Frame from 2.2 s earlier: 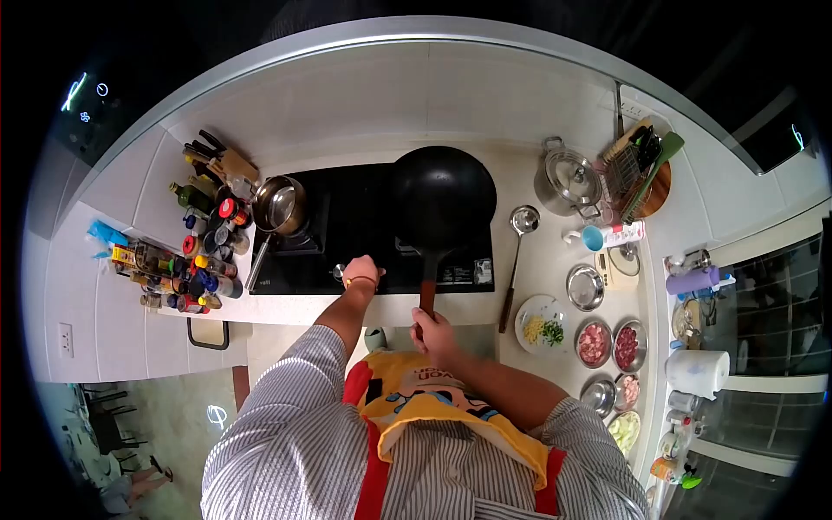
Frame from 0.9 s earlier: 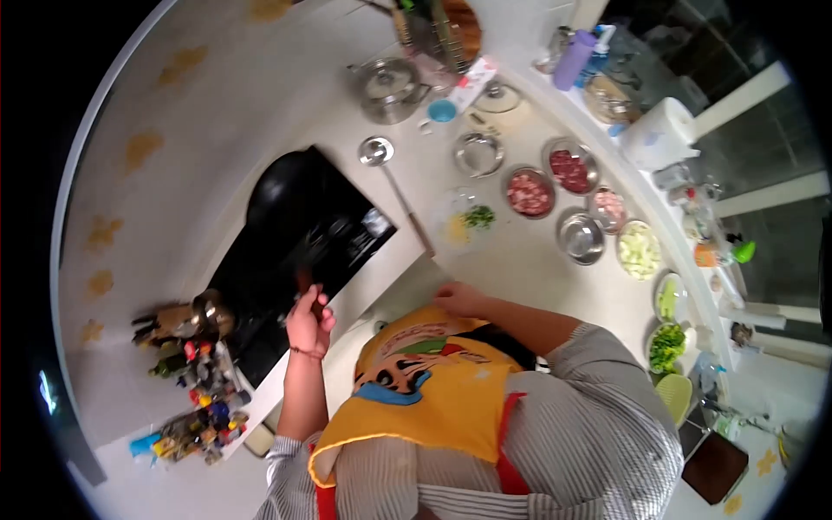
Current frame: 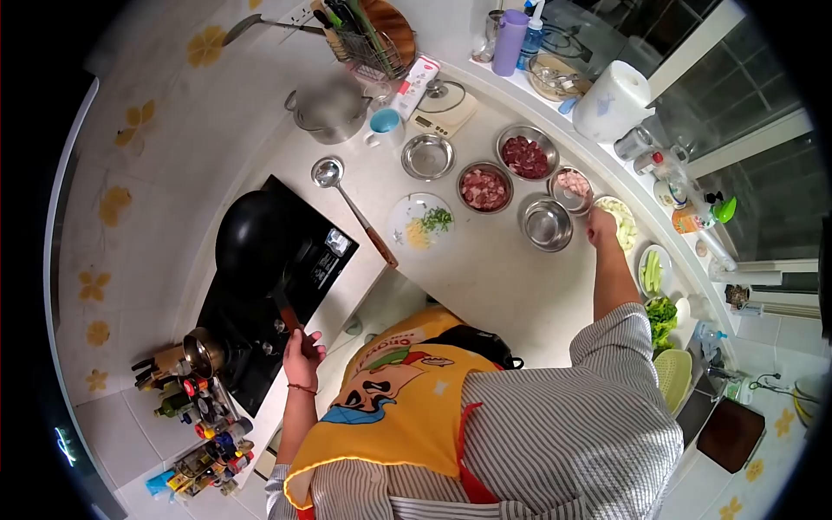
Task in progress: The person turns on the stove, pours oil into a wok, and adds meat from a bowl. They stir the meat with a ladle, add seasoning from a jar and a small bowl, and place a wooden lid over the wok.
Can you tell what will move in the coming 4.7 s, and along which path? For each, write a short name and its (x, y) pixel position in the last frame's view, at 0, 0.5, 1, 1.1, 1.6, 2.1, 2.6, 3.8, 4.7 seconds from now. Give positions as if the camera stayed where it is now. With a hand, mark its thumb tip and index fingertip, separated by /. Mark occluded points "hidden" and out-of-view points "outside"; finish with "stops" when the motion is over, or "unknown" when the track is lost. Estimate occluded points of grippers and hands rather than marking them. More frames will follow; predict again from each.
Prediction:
left hand: (295, 330)/(306, 328) (287, 358)/(313, 352) (351, 426)/(348, 430) (347, 421)/(343, 421) (342, 427)/(343, 431) (323, 431)/(328, 430) (324, 461)/(329, 457) (356, 395)/(358, 396) (367, 463)/(362, 458)
right hand: (592, 201)/(587, 212) (567, 201)/(566, 206) (571, 207)/(564, 204) (573, 202)/(571, 201) (566, 199)/(562, 197) (351, 393)/(348, 387) (332, 440)/(324, 439) (512, 337)/(516, 331) (418, 343)/(419, 338)

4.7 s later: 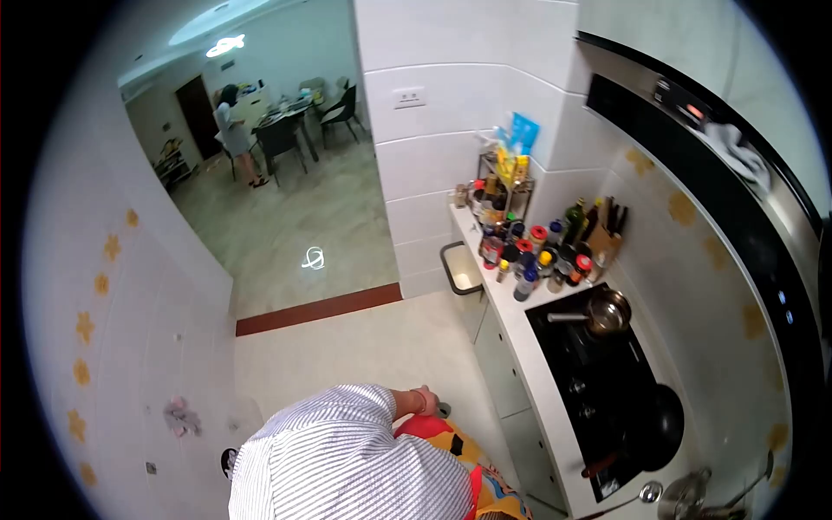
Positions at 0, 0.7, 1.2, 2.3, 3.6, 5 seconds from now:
left hand: (436, 411)/(437, 402) (406, 354)/(405, 352) (471, 394)/(473, 390) (484, 394)/(483, 391) (463, 399)/(460, 394) (452, 400)/(446, 396)
right hand: (503, 509)/(503, 508) (518, 480)/(520, 484) (599, 487)/(583, 479) (585, 484)/(578, 484) outside outside

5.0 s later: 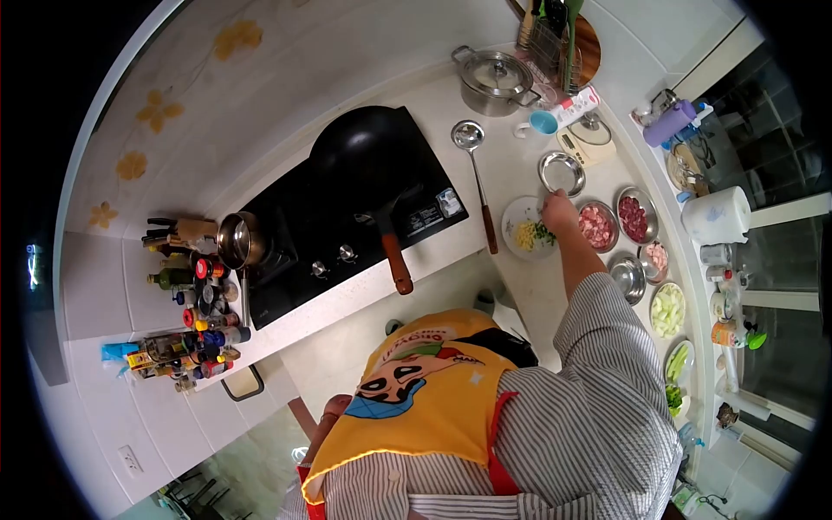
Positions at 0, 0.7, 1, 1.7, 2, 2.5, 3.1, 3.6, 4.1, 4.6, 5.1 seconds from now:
left hand: (355, 400)/(354, 404) (348, 383)/(350, 379) (353, 392)/(353, 386) (385, 437)/(384, 435) (370, 427)/(371, 424) (340, 422)/(342, 424) (319, 371)/(319, 369) (345, 356)/(347, 353) (382, 387)/(378, 385) (402, 407)/(399, 405) (404, 386)/(402, 387)
right hand: (550, 209)/(547, 204) (464, 279)/(462, 264) (387, 183)/(385, 145) unknown

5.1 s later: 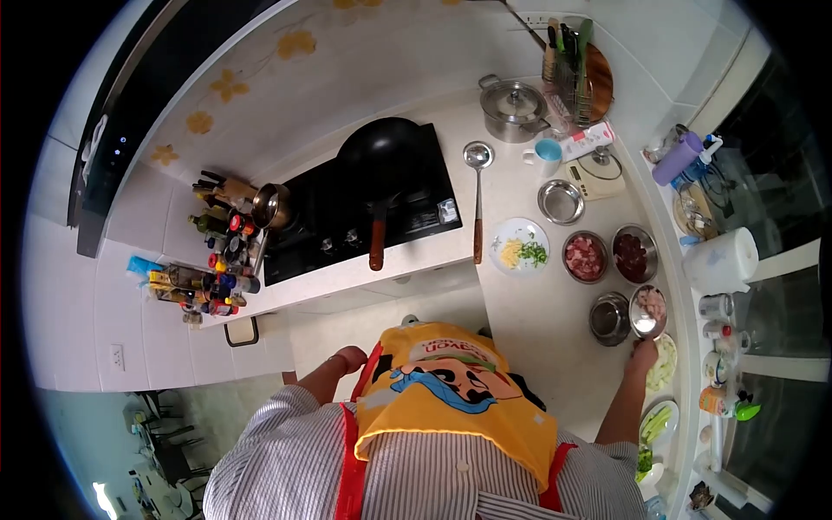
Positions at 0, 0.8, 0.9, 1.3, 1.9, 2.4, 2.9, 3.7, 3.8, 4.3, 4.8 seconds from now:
small steel bowl of pale fatty pork: (647, 311) (544, 313) stops
left hand: (366, 362)/(366, 364) (365, 380)/(361, 382) (364, 385)/(361, 386) (350, 409)/(358, 404) (307, 397)/(311, 397) (321, 392)/(324, 390) (352, 402)/(356, 406) (319, 395)/(325, 400) (323, 388)/(326, 392) (321, 375)/(324, 377) (326, 379)/(328, 380)
right hand: (650, 332)/(642, 335) (558, 336)/(574, 330) (538, 337)/(551, 327) (426, 368)/(423, 367) (329, 349)/(326, 335) (324, 185)/(326, 145) (337, 172)/(345, 135) (269, 297)/(261, 283) (275, 325)/(275, 320) (328, 321)/(324, 315) (396, 285)/(404, 285)

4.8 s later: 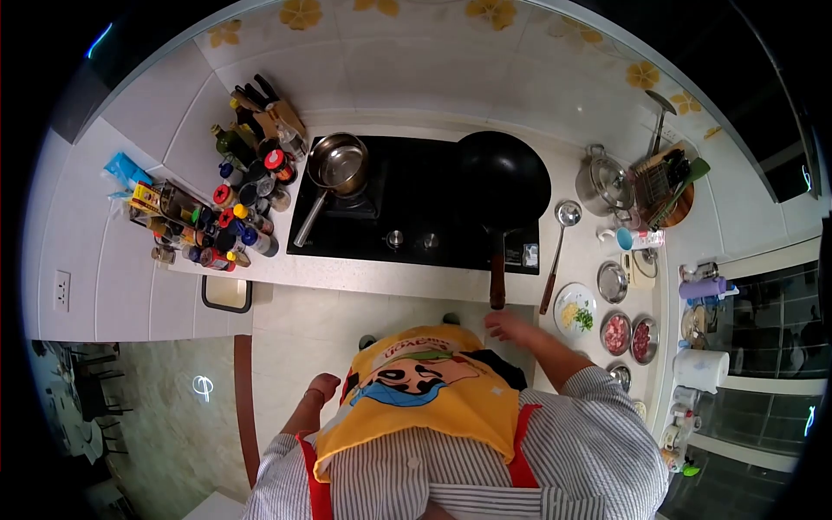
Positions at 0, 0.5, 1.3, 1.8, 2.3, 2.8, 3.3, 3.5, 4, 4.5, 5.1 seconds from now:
oil bottle with dark blue top: hidden hidden hidden (184, 240) (187, 278) (288, 363) (508, 218) (540, 179) (529, 178) (542, 199) (249, 313)
clear plastic bottle cap: hidden hidden hidden hidden (168, 276) (239, 364) (355, 283) (377, 311) (382, 335) (366, 287) (213, 308)
left hand: (339, 384)/(338, 384) (342, 392)/(339, 394) (280, 342)/(279, 344) (191, 248)/(180, 240) (182, 278)/(173, 271) (277, 379)/(270, 346) (369, 293)/(350, 274) (390, 315)/(369, 303) (390, 336)/(372, 327) (376, 296)/(359, 277) (260, 331)/(221, 280)
right hand: (488, 320)/(486, 319) (491, 325)/(493, 324) (500, 327)/(505, 331) (483, 394)/(481, 392) (408, 384)/(415, 369) (312, 387)/(304, 345) (512, 239)/(517, 213) (544, 192)/(548, 175) (536, 186)/(536, 175) (531, 211)/(532, 195) (268, 335)/(267, 298)

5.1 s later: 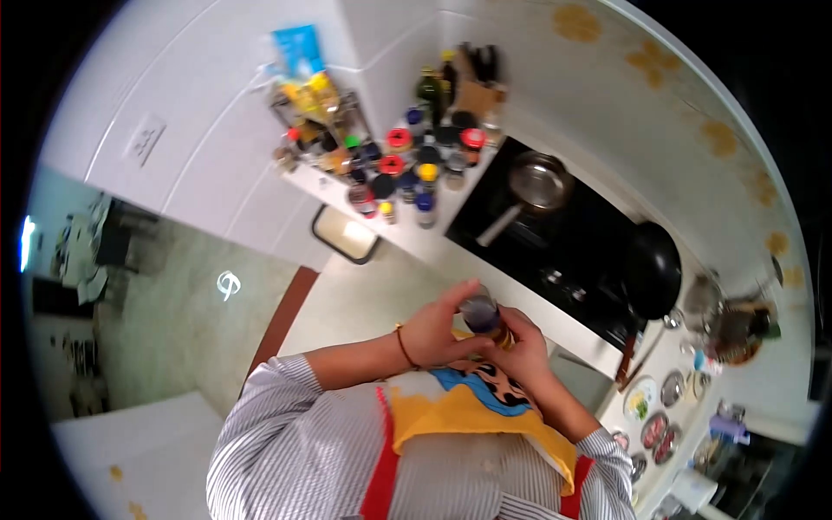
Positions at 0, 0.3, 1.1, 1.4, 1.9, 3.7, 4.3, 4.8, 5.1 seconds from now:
small steel bowl of pale fatty pork: (618, 442) (618, 442) (618, 442) (618, 442) (612, 455) (659, 263) (676, 271) (681, 275) (689, 280)
oil bottle with dark blue top: (486, 324) (353, 247) (351, 196) (343, 190) stops
clear plastic bottle cap: (477, 313) (321, 228) (340, 189) stops
left hand: (481, 343)/(472, 274) (364, 255)/(323, 214) (349, 197)/(343, 187) (349, 225)/(342, 222) (566, 316)/(568, 303) (426, 363)/(425, 365) (428, 370)/(424, 370) (549, 326)/(545, 324) (677, 285)/(678, 277)
right hand: (480, 347)/(490, 307) (464, 351)/(463, 314) (565, 444)/(560, 442) (595, 477)/(589, 476) (610, 469)/(608, 469) (673, 274)/(678, 257) (692, 288)/(701, 270) (700, 296)/(708, 281) (714, 305)/(719, 287)

